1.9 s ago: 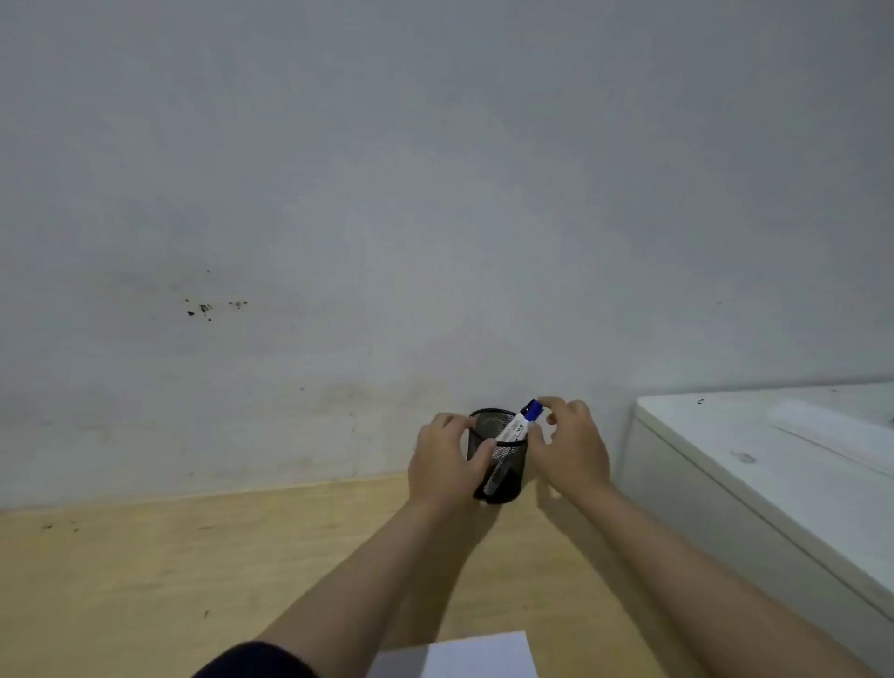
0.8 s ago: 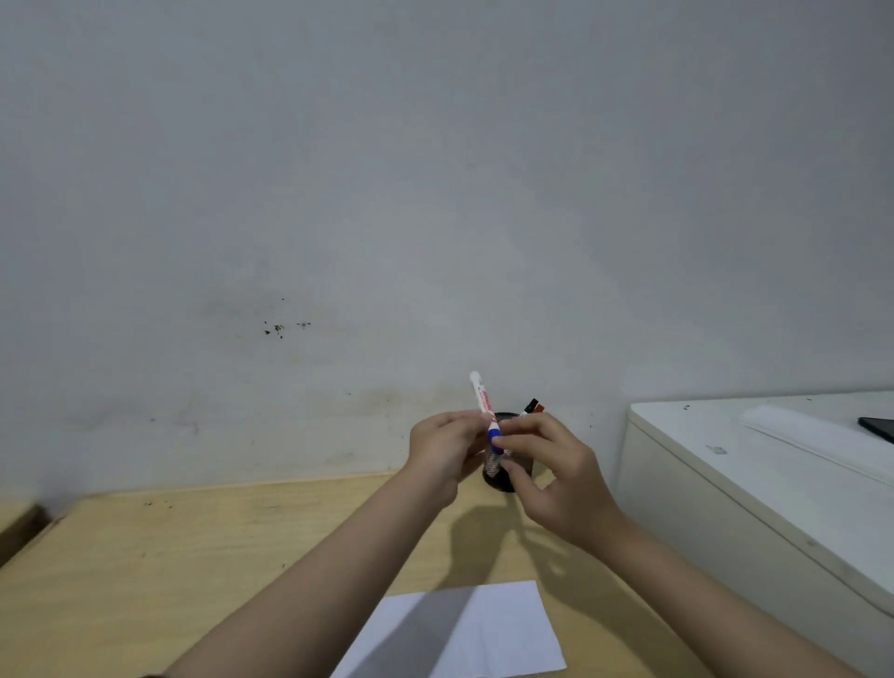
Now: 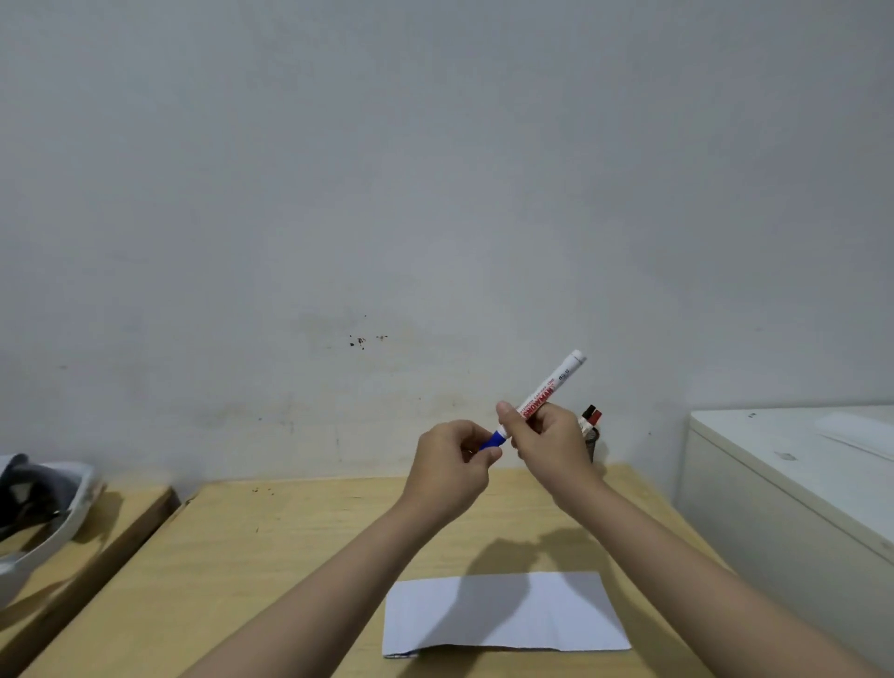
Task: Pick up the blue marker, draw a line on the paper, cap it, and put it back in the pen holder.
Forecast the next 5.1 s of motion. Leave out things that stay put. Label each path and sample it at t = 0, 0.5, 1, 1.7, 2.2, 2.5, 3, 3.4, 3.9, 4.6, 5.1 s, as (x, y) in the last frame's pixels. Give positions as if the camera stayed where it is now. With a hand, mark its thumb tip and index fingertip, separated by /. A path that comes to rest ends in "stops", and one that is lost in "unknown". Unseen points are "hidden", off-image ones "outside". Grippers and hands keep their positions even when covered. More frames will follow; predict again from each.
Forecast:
blue marker: (536, 398) (565, 410) (529, 466) (451, 551) (441, 559) (439, 559) (448, 555) (497, 522) (529, 513) (530, 500) (483, 486)
blue marker cap: (492, 442) (442, 484) (423, 538) (417, 539) (417, 539) (417, 539) (417, 539) (417, 539) (445, 516) (463, 505) (443, 485)
left hand: (494, 443)/(496, 444) (434, 482)/(449, 471) (426, 548)/(428, 542) (404, 627)/(385, 595) (394, 627)/(390, 604) (393, 626)/(389, 604) (394, 625)/(390, 603) (413, 547)/(402, 552) (448, 520)/(448, 513) (466, 510)/(467, 502) (453, 484)/(447, 482)
right hand: (498, 400)/(507, 435) (527, 412)/(525, 437) (489, 480)/(494, 493) (412, 552)/(412, 555) (404, 570)/(403, 573) (402, 572)/(401, 576) (411, 563)/(410, 570) (460, 510)/(460, 511) (488, 517)/(492, 511) (483, 506)/(489, 498) (479, 499)/(484, 520)

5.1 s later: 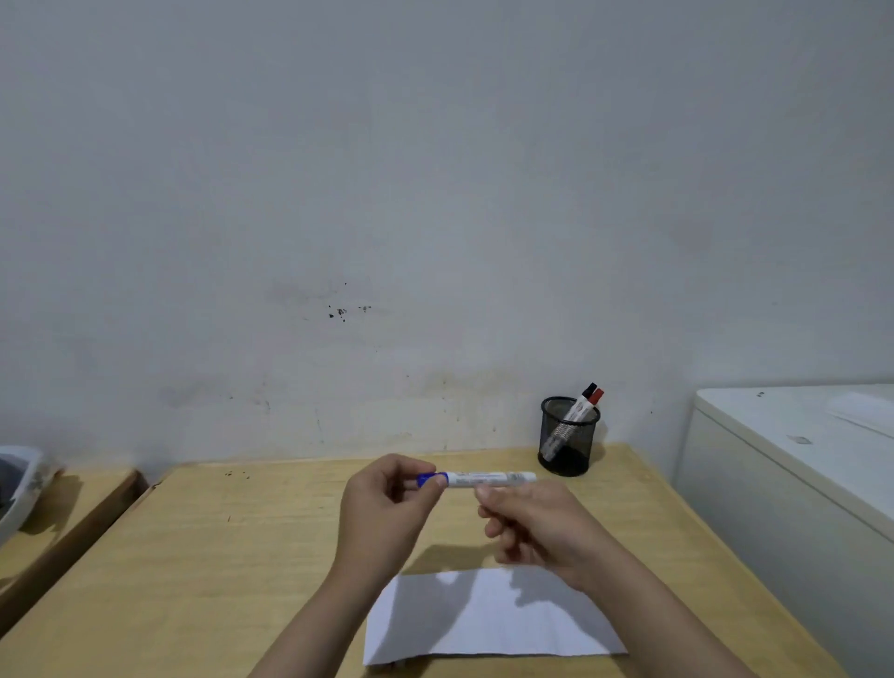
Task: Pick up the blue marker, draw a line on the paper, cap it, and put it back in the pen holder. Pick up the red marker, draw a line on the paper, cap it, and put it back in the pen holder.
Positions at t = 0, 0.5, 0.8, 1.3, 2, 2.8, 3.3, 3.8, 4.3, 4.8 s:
blue marker: (478, 479) (576, 417) (626, 371) (580, 418) stops
red marker: (576, 424) (576, 424) (576, 424) (576, 424) (573, 399) (520, 428) (529, 432) (550, 462) (519, 491) (436, 544)
blue marker cap: (432, 479) (582, 385) (657, 340) (600, 398) stops
red marker cap: (596, 396) (596, 396) (596, 396) (596, 396) (587, 369) (472, 479) (462, 488) (407, 530) (397, 535) (390, 533)
left hand: (443, 477)/(437, 476) (550, 411)/(537, 393) (561, 407)/(552, 397) (560, 409)/(548, 406) (553, 391)/(556, 408) (490, 487)/(482, 474) (454, 485)/(470, 493) (409, 537)/(406, 527) (389, 542)/(396, 515) (373, 613)/(362, 583)
right hand: (473, 494)/(478, 516) (574, 417)/(579, 403) (634, 362)/(661, 331) (588, 415)/(603, 395) (575, 373)/(581, 365) (517, 407)/(516, 438) (487, 439)/(482, 461) (506, 469)/(502, 485) (467, 499)/(473, 514) (383, 543)/(388, 551)

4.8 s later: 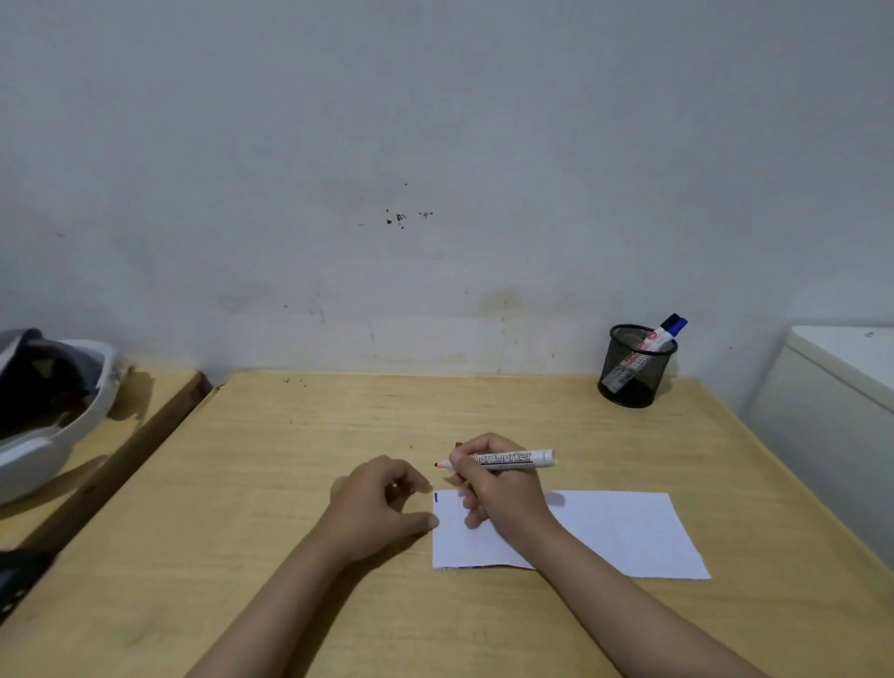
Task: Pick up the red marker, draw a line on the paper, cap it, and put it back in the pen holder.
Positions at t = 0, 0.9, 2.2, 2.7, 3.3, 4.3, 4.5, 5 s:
red marker: (497, 461) (494, 476) (576, 433) (644, 446) (670, 447) (632, 384) (715, 333) (671, 337)
red marker cap: (458, 445) (458, 445) hidden (545, 433) (579, 444) (627, 363) (752, 284) (693, 312)
left hand: (440, 519)/(426, 491) (445, 513)/(437, 488) (473, 449)/(478, 442) (526, 443)/(537, 430) (564, 450)/(575, 437) (630, 375)/(603, 330) (633, 346)/(603, 313) (642, 334)/(623, 333)
right hand: (449, 456)/(454, 464) (450, 484)/(459, 493) (528, 422)/(526, 415) (593, 444)/(587, 429) (608, 453)/(609, 440) (632, 394)/(636, 363) (718, 321)/(761, 267) (677, 325)/(693, 309)

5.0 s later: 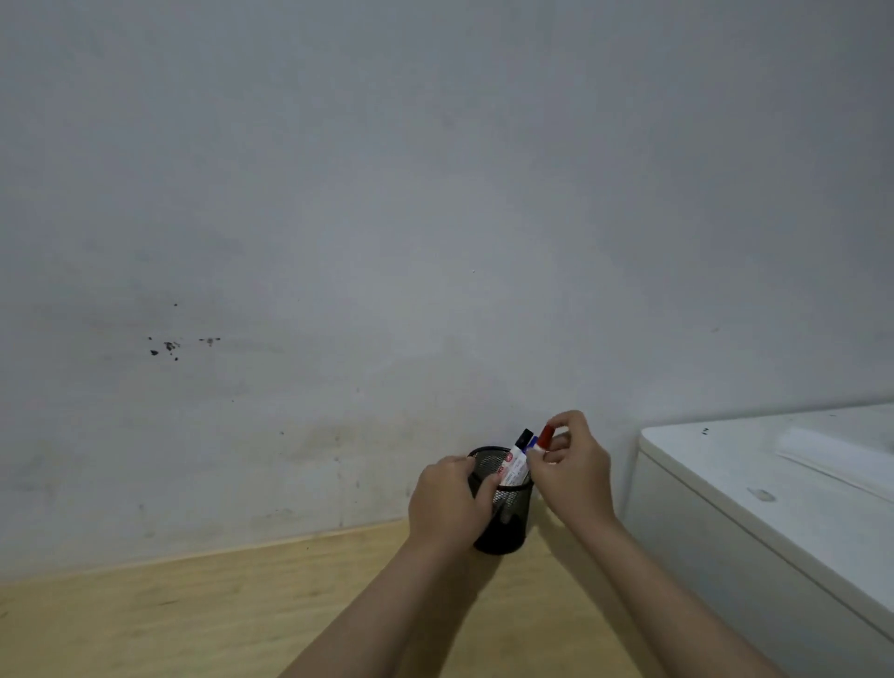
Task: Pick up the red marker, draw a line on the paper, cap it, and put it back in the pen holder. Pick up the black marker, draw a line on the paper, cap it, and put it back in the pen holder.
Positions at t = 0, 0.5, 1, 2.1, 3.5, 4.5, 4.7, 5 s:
black marker: (508, 466) (499, 457) (481, 450) (430, 631) outside outside stops
black marker cap: (524, 439) (513, 428) (490, 423) outside outside stops
left hand: (497, 468)/(479, 464) (500, 470)/(477, 461) (469, 448)/(470, 470) outside outside outside stops
right hand: (534, 450)/(545, 432) (505, 428)/(519, 418) (488, 430)/(492, 419) (357, 677)/outside outside outside stops

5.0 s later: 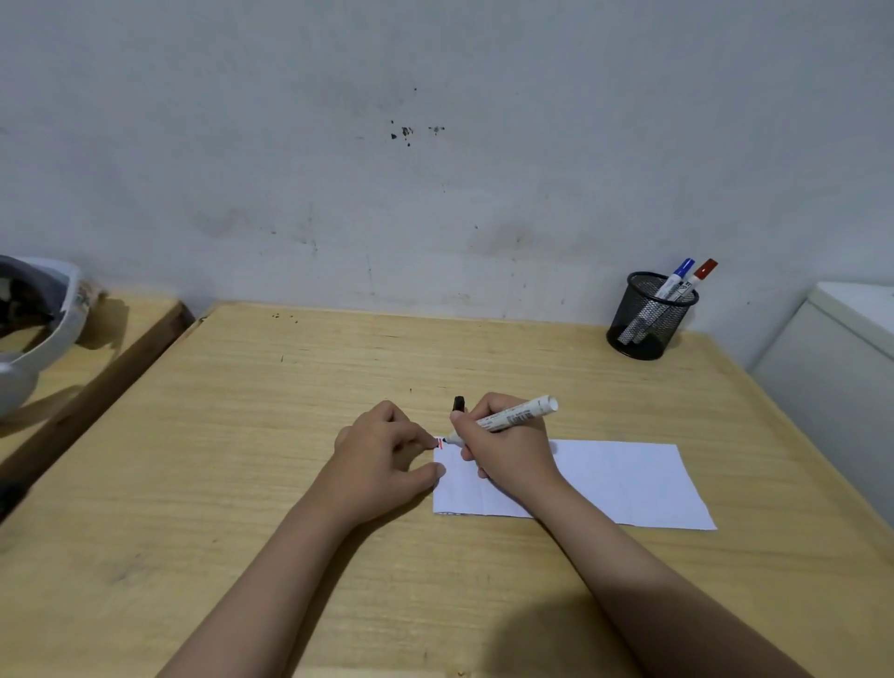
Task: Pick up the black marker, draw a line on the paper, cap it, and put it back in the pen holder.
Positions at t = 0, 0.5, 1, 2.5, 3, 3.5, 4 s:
black marker: (504, 419) (537, 410) (612, 404) (698, 363) (653, 356) (755, 230) (686, 292)
black marker cap: (458, 404) (458, 404) (455, 399) (608, 366) (619, 339) (799, 186) (707, 271)
left hand: (444, 467)/(442, 446) (445, 460)/(434, 448) (473, 401)/(476, 400) (599, 368)/(606, 352) (648, 342)/(642, 315) (671, 282)/(654, 269) (661, 289)/(646, 282)
right hand: (454, 415)/(471, 437) (482, 386)/(488, 403) (547, 406)/(544, 385) (641, 370)/(614, 374) (634, 358)/(635, 341) (756, 219)/(803, 168) (692, 279)/(714, 255)

